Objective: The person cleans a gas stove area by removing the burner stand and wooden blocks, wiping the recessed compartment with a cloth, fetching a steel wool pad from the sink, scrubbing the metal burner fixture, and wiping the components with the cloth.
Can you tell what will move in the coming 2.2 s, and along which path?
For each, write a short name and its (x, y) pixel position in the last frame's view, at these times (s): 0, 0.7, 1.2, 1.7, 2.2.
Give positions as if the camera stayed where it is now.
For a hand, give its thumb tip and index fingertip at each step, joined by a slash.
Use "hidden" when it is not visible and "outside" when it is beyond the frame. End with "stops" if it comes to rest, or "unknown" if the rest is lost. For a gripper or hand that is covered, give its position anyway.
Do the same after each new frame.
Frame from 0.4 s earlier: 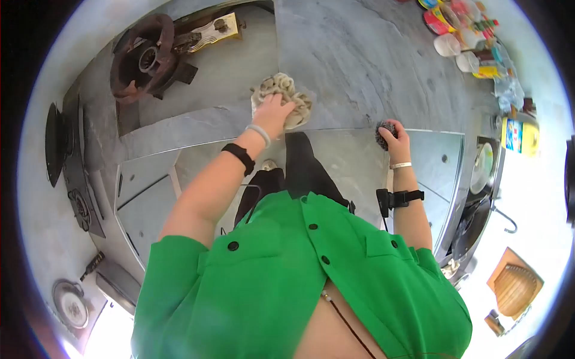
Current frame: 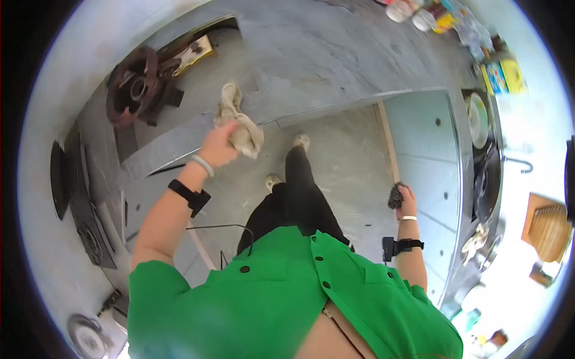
beige cleaning cloth: (239, 124) (322, 112) (450, 145) (334, 75) (167, 145)
steel wool pad: (395, 197) (410, 238) (425, 231) (433, 210) (402, 201)
left hand: (239, 147)/(239, 124) (382, 143)/(384, 131) (468, 107)/(470, 94) (318, 95)/(305, 78) (157, 163)/(144, 165)
right hand: (400, 186)/(398, 183) (414, 231)/(412, 231) (427, 223)/(426, 223) (434, 201)/(433, 201) (402, 190)/(401, 191)

